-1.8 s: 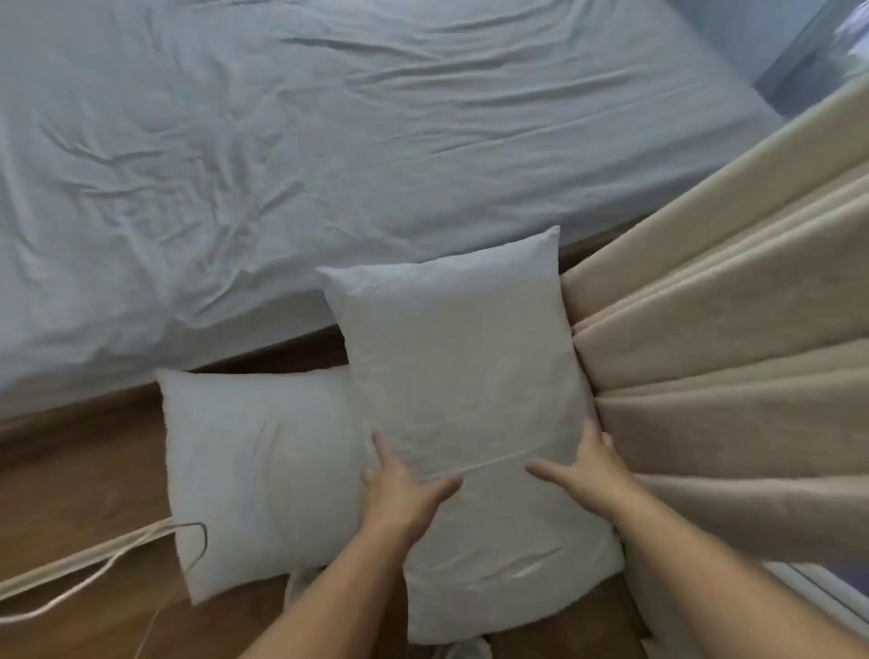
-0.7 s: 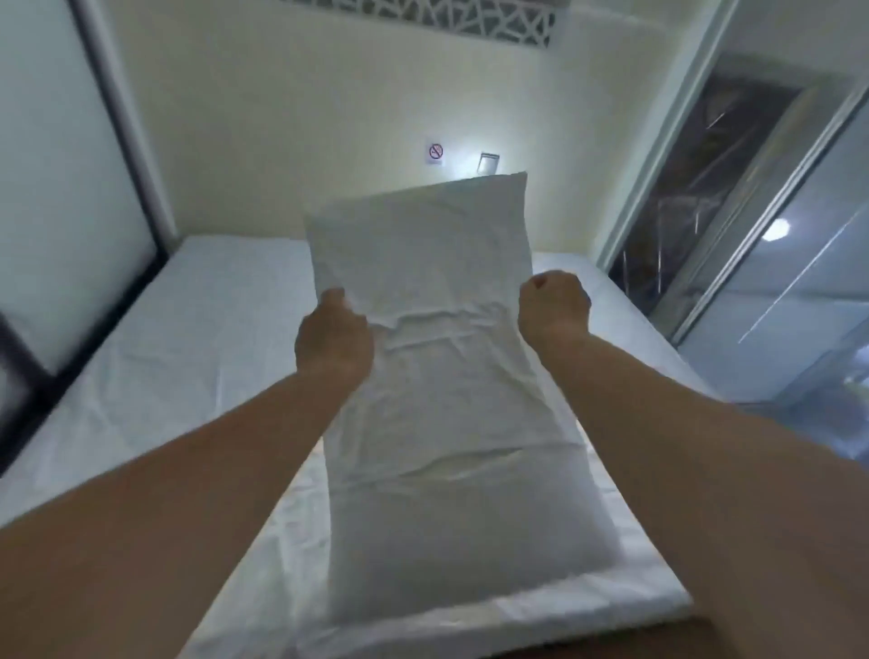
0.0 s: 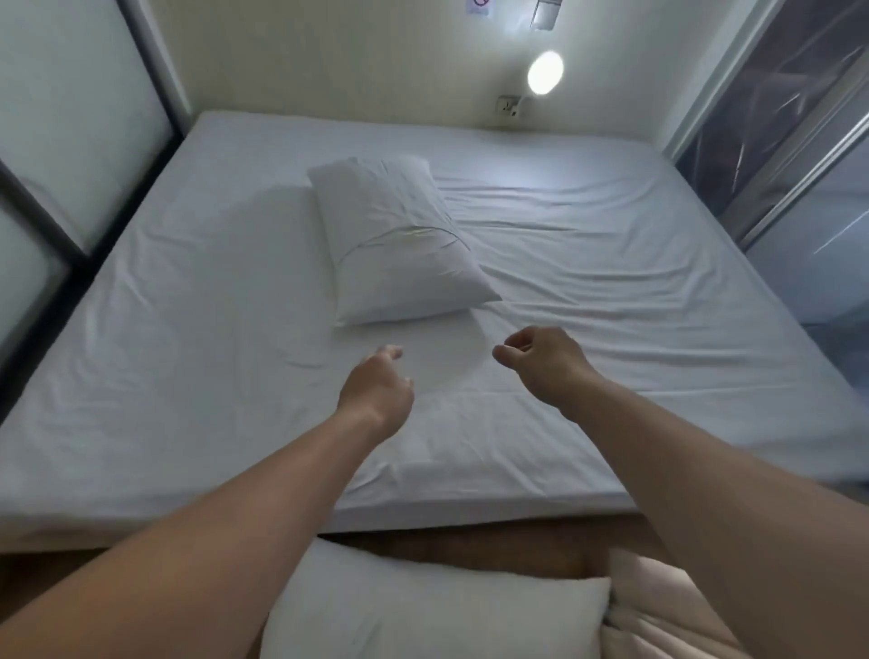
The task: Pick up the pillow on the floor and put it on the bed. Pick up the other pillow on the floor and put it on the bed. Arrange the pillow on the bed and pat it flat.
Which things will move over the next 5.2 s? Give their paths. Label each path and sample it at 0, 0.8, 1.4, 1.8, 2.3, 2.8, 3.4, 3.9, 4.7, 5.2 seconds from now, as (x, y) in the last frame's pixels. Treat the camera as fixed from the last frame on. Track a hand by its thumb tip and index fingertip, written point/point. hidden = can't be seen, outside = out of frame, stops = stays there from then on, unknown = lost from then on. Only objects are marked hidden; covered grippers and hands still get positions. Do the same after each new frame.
white pillow: (441, 611) (437, 654) (461, 560) (414, 182) (391, 196) (391, 196) (391, 196) (403, 230) (372, 179) (177, 14)
left hand: (407, 376)/(395, 349) outside/(425, 622) (390, 551)/(396, 543) (317, 71)/(333, 54) (299, 100)/(308, 93) (227, 74)/(238, 67) (352, 87)/(352, 78) (384, 206)/(378, 202) (360, 158)/(357, 169) (196, 26)/(185, 18)
right hand: (494, 346)/(502, 351) outside/(475, 642) (524, 592)/(517, 552) (473, 102)/(482, 98) (421, 116)/(426, 112) (328, 91)/(342, 89) (389, 110)/(410, 104) (395, 212)/(409, 212) (372, 152)/(391, 167) (225, 20)/(239, 34)

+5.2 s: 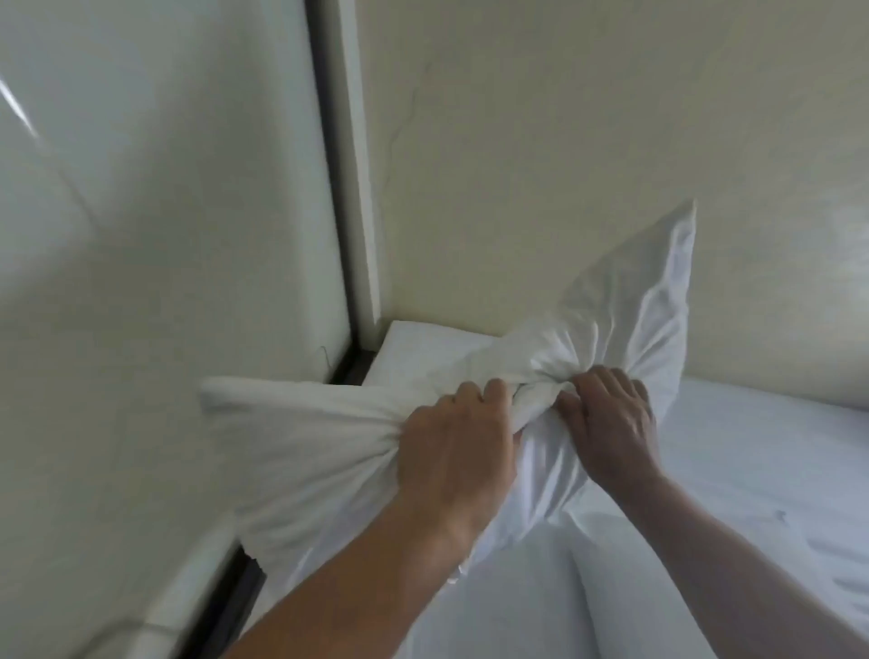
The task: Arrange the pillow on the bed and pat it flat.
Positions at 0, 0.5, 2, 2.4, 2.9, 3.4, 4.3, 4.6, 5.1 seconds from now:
white pillow: (489, 428) (408, 557) (441, 573) (446, 567) (392, 604) (447, 610) (461, 476) (445, 488) (445, 489)
left hand: (519, 438)/(497, 419) (412, 506)/(402, 478) (406, 527)/(464, 474) (411, 528)/(406, 517) (398, 493)/(395, 484) (406, 525)/(391, 524) (408, 403)/(392, 378) (399, 501)/(354, 480) (366, 483)/(335, 454)
right hand: (565, 388)/(575, 399) (484, 545)/(506, 574) (447, 593)/(457, 605) (408, 633)/(408, 648) (513, 544)/(504, 579) (534, 531)/(573, 504) (530, 422)/(536, 411) (483, 529)/(520, 539) (489, 526)/(538, 496)

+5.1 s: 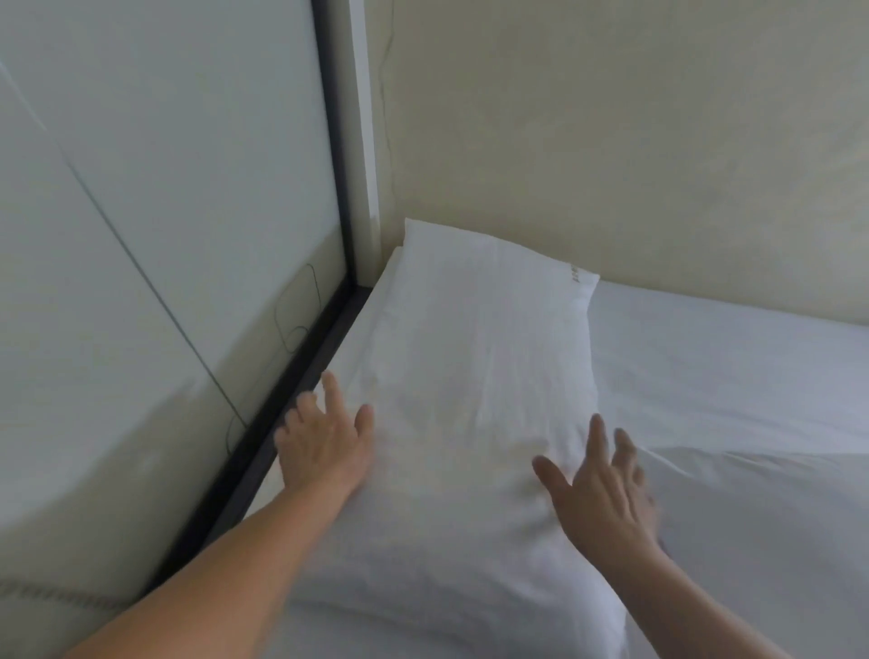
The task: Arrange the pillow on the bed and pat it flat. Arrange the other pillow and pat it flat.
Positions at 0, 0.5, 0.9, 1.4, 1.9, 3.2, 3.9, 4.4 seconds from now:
white pillow: (774, 543) (774, 543) (774, 543) outside outside hidden hidden hidden
left hand: (368, 402)/(325, 367) (392, 468)/(376, 438) (513, 448)/(483, 397) outside outside outside unknown
right hand: (539, 455)/(602, 418) (478, 488)/(496, 440) (678, 569)/(696, 495) outside outside outside unknown

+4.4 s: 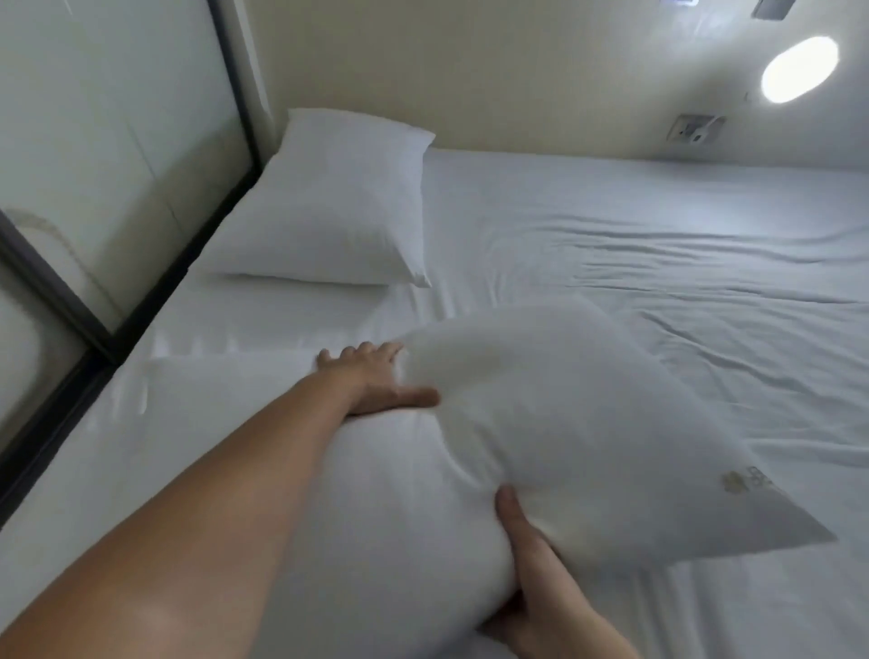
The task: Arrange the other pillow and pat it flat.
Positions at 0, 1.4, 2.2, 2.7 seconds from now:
white pillow: (455, 469) (262, 487) (219, 536) (237, 538)
left hand: (439, 395)/(394, 343) (77, 485)/(69, 517) (4, 534)/outside (81, 533)/(37, 489)
right hand: (478, 491)/(461, 518) (368, 449)/(403, 477) (351, 466)/(422, 472) (348, 463)/(393, 406)

